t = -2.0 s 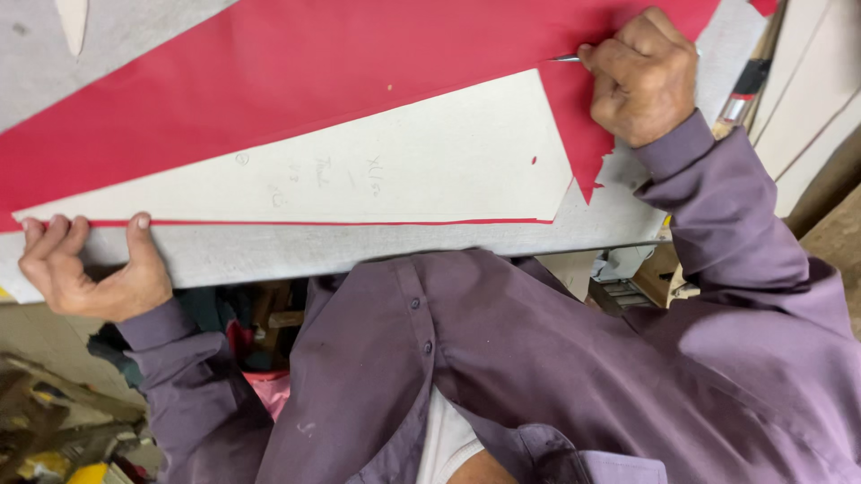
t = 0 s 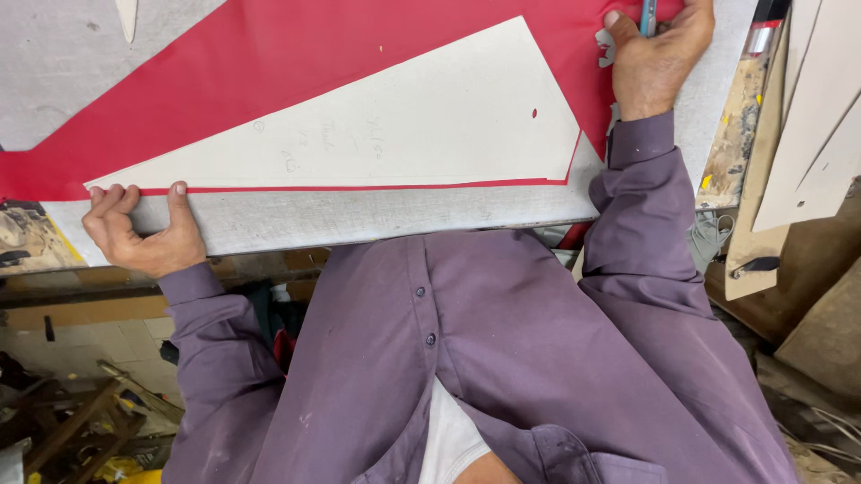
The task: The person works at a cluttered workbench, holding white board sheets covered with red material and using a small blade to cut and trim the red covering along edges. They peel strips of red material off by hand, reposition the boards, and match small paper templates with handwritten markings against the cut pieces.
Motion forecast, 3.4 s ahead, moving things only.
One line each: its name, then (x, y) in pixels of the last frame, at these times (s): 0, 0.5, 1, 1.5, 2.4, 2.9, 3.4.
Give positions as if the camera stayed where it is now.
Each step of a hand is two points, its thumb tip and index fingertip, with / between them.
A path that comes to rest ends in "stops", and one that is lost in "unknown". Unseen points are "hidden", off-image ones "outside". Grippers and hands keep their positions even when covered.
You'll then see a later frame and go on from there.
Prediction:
small blue-handled blade: hidden (582, 53) (565, 57) (592, 129) (611, 133) (631, 147) (606, 143)
left hand: (182, 188)/(140, 184) (184, 191)/(141, 186) (188, 199)/(146, 193) (188, 195)/(146, 191) (235, 160)/(189, 147) (241, 209)/(173, 161) (245, 210)/(167, 164)

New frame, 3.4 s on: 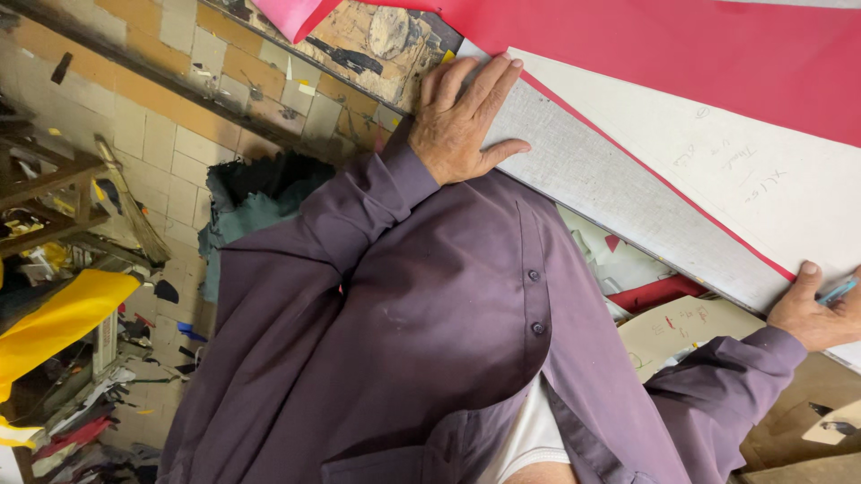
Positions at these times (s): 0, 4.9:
small blue-handled blade: (838, 290) (508, 83)
left hand: (527, 149)/(517, 66) outside
right hand: (806, 267)/outside (511, 86)/(514, 57)

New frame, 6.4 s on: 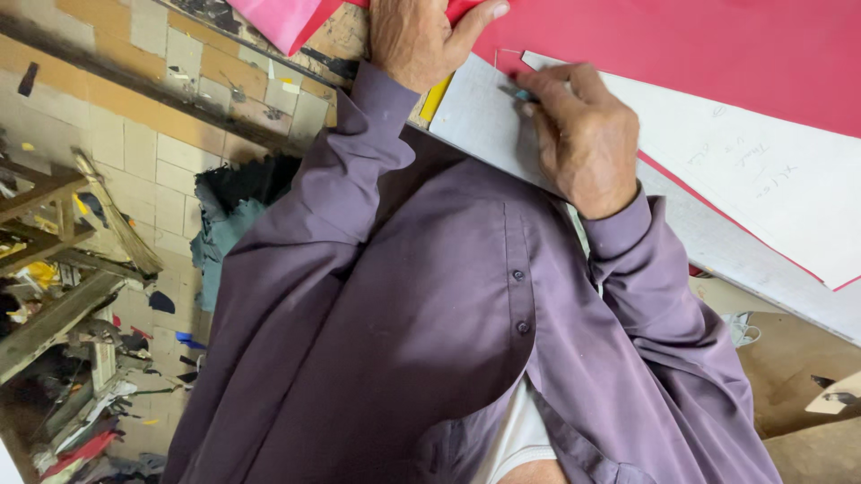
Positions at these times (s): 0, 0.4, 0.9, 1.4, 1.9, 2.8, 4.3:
small blue-handled blade: (519, 93) (520, 72) (530, 136) (846, 235) (846, 204) outside (853, 210)
large red leather sheet: hidden hidden hidden (834, 52) (834, 52) (834, 52) (766, 45)
long tapered white template: (753, 172) (753, 172) (753, 172) (731, 162) (720, 157) (731, 182) (814, 354)
tapered red leather piece: hidden hidden (818, 281) (818, 281) (858, 294) (761, 134) (775, 262)
right hand: (531, 107)/(526, 75) (498, 84)/(519, 59) (519, 137)/(525, 114) (792, 217)/outside (788, 207)/(833, 203) (829, 210)/(847, 207) outside

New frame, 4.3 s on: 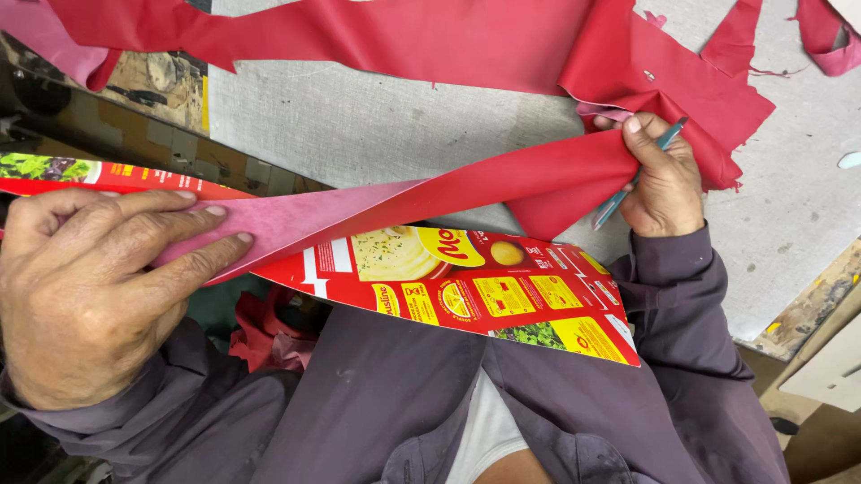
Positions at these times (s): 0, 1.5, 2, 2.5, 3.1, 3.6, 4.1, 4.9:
small blue-handled blade: (635, 177) (703, 169) (701, 186) (816, 192) (794, 142) (839, 190) outside hidden
large red leather sheet: (525, 47) (517, 38) (528, 64) (537, 58) (548, 31) (551, 25) (560, 139) (535, 148)
long tapered white template: (430, 276) (309, 34) hidden hidden hidden hidden hidden hidden
tapered red leather piece: (424, 199) (299, 4) (250, 1) outside outside stops
left hand: (203, 272)/(237, 233) outside unknown
right hand: (632, 125)/(621, 127) (696, 151)/(709, 169) (691, 168)/(705, 188) (790, 179)/(787, 175) (741, 131)/(790, 117) (787, 162)/(781, 190) (850, 230)/outside unknown

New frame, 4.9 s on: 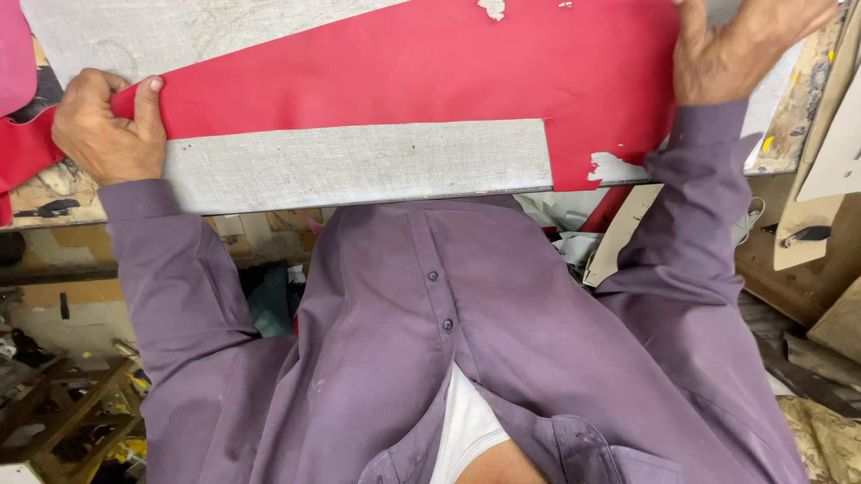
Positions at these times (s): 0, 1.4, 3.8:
large red leather sheet: (457, 67) (457, 64) (475, 70)
left hand: (153, 90)/(124, 101) (151, 71)/(130, 93) (344, 90)/(312, 73)

